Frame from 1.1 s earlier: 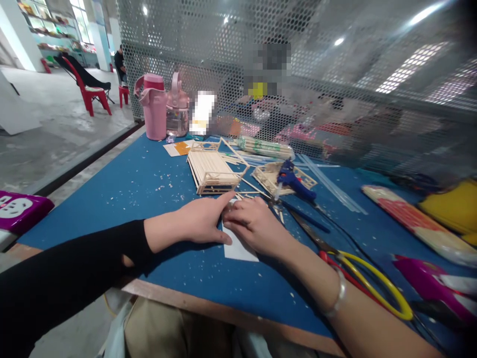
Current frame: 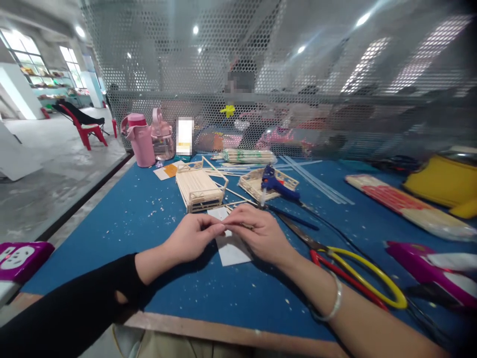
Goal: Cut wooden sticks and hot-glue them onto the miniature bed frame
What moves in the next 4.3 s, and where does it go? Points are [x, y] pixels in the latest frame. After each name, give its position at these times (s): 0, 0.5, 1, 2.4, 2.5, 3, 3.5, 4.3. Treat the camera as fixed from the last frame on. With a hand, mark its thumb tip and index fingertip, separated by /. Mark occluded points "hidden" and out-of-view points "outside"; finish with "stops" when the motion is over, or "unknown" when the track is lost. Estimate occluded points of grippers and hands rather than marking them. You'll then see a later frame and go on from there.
left hand: [224, 225]/[226, 234] [222, 224]/[226, 226] [220, 223]/[223, 225] [225, 254]/[221, 202] stops

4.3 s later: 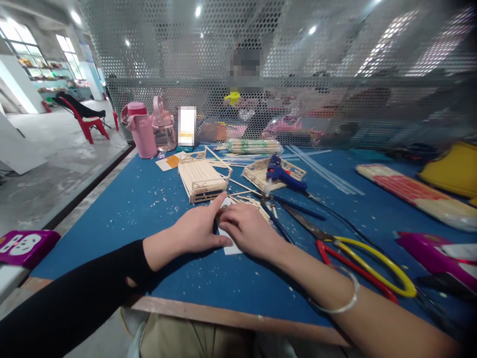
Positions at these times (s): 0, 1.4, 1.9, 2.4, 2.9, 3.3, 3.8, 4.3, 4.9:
left hand: [230, 242]/[226, 192] [236, 207]/[230, 216] [232, 215]/[228, 220] [233, 213]/[231, 220] [232, 217]/[232, 215] [233, 242]/[227, 198] [233, 242]/[228, 198] [232, 218]/[229, 212] [231, 214]/[232, 214]
right hand: [223, 218]/[223, 225] [231, 207]/[227, 209] [234, 212]/[234, 214] [231, 211]/[227, 213] [237, 206]/[233, 212] [230, 217]/[230, 225] [227, 217]/[226, 225] [228, 207]/[230, 218] [228, 211]/[232, 217]

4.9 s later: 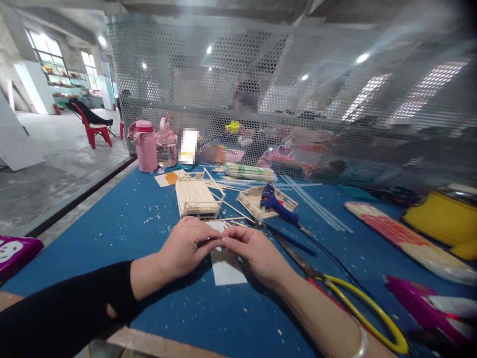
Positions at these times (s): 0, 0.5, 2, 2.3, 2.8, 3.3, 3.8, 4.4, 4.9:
short wooden stick piece: [221, 238] [222, 234] [238, 238] hidden hidden hidden hidden hidden [225, 245]
left hand: [222, 240]/[223, 240] [220, 238]/[224, 238] [222, 248]/[218, 245] [230, 269]/[225, 260] [231, 270]/[222, 261] [221, 253]/[216, 249] [223, 265]/[209, 249] [226, 262]/[211, 245] [225, 242]/[221, 246]
right hand: [220, 237]/[223, 243] [220, 233]/[219, 245] [239, 233]/[240, 243] [231, 241]/[229, 249] [227, 242]/[228, 251] [232, 233]/[231, 240] [221, 243]/[222, 251] [230, 228]/[228, 236] [222, 238]/[225, 249]

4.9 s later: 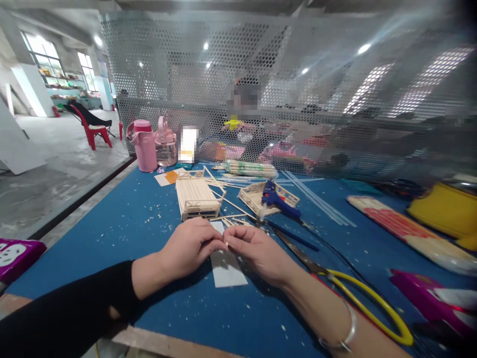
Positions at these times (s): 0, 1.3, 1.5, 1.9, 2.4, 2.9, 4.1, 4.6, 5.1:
miniature wooden bed frame: [198, 196] [198, 196] [198, 196] [198, 196] [207, 199] [209, 206] stops
short wooden stick piece: [227, 244] [220, 234] [219, 232] [233, 233] [240, 221] [215, 207] [209, 208] stops
left hand: [226, 241]/[222, 245] [220, 266]/[223, 222] [221, 266]/[224, 226] [192, 213]/[189, 198] [200, 204]/[200, 202] [206, 210]/[210, 208] [209, 207]/[215, 211] stops
right hand: [223, 237]/[226, 247] [218, 247]/[217, 253] [221, 238]/[220, 244] [237, 229]/[239, 236] [245, 217]/[241, 221] [224, 207]/[218, 208] [214, 208]/[212, 214] stops

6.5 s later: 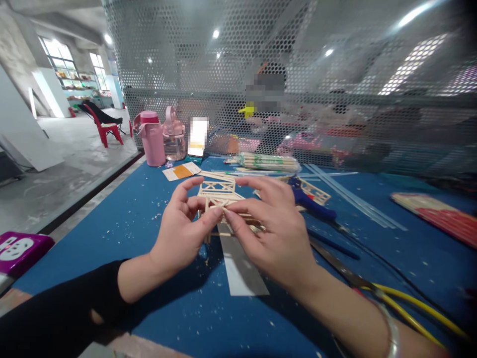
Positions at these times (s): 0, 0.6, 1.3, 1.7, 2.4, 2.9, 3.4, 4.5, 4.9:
miniature wooden bed frame: [220, 203] [221, 202] [224, 198] [231, 193] [240, 196] [231, 195] [228, 195] [228, 194] [220, 187]
short wooden stick piece: [223, 209] [222, 209] [239, 202] [246, 179] [242, 219] [234, 220] [233, 219] [237, 220] [271, 194]
left hand: [222, 206]/[204, 181] [224, 210]/[205, 184] [222, 208]/[230, 209] [238, 207]/[239, 196] [245, 226]/[236, 223] [245, 228]/[236, 223] [240, 225]/[235, 225] [238, 230]/[232, 219] [225, 214]/[219, 197]
right hand: [232, 207]/[227, 211] [232, 208]/[228, 215] [243, 201]/[242, 205] [254, 178]/[252, 182] [249, 214]/[243, 214] [243, 222]/[233, 217] [245, 219]/[234, 217] [247, 218]/[239, 219] [272, 195]/[270, 194]

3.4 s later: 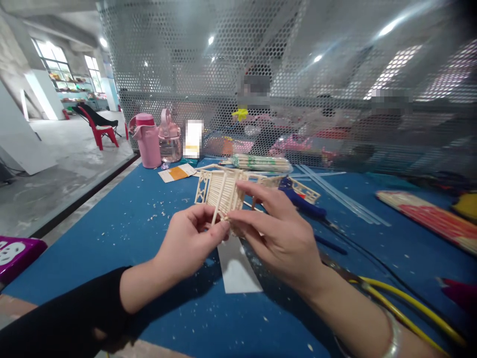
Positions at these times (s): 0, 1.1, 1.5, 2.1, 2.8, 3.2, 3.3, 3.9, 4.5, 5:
miniature wooden bed frame: [222, 194] [222, 193] [214, 187] [191, 186] stops
scissors with red and yellow handles: [359, 282] [359, 282] [359, 282] [359, 282] [359, 282] [327, 267] [322, 264] [271, 239] [276, 237] [266, 245]
short wooden stick piece: [227, 217] [231, 218] [262, 192] [246, 199] [226, 222] [227, 220] [227, 222] [230, 222] [241, 239] [232, 226]
left hand: [234, 223]/[229, 223] [232, 228]/[226, 217] [219, 212]/[214, 196] [180, 202]/[192, 187] [232, 217]/[225, 236] [233, 218]/[232, 231] [235, 222]/[233, 232] [235, 223]/[234, 229] [238, 243]/[241, 241] [237, 225]/[235, 229]
right hand: [238, 217]/[227, 215] [240, 216]/[232, 216] [264, 193]/[261, 192] [249, 197]/[247, 201] [229, 220]/[224, 224] unknown

